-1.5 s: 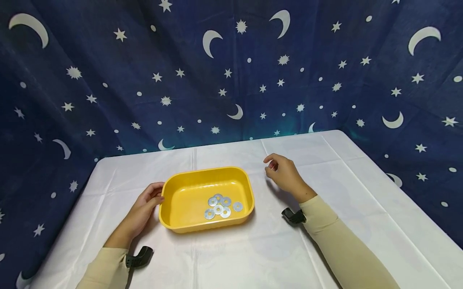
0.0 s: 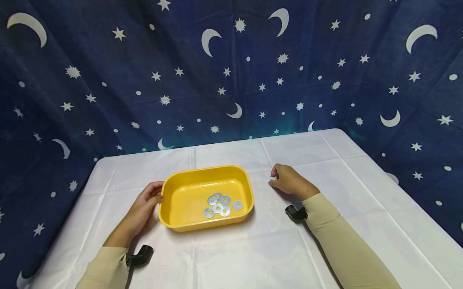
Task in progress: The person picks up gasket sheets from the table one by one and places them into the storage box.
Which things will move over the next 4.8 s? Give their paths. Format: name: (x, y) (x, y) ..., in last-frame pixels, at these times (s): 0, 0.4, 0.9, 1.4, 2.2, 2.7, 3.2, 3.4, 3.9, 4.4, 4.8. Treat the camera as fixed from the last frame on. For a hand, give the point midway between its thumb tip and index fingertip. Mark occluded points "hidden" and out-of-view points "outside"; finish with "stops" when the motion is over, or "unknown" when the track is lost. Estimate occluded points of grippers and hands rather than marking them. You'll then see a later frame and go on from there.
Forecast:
silver metal washer gasket: (273, 178) (271, 179) (264, 179) (242, 169) (205, 197) (204, 204) stops
right hand: (273, 181) (272, 180) (264, 176) (243, 169) (204, 198) (203, 204) (203, 202) (205, 195) (236, 181) (264, 174) (282, 170)

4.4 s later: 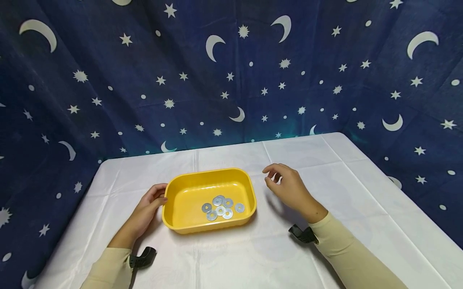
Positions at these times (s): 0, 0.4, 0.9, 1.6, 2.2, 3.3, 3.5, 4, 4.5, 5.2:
silver metal washer gasket: hidden hidden hidden (295, 187) (295, 187) (292, 188) (288, 185) (252, 176) (214, 193) (200, 211)
right hand: (267, 177) (285, 173) (294, 184) (299, 189) (298, 190) (295, 187) (291, 183) (254, 176) (215, 194) (198, 212)

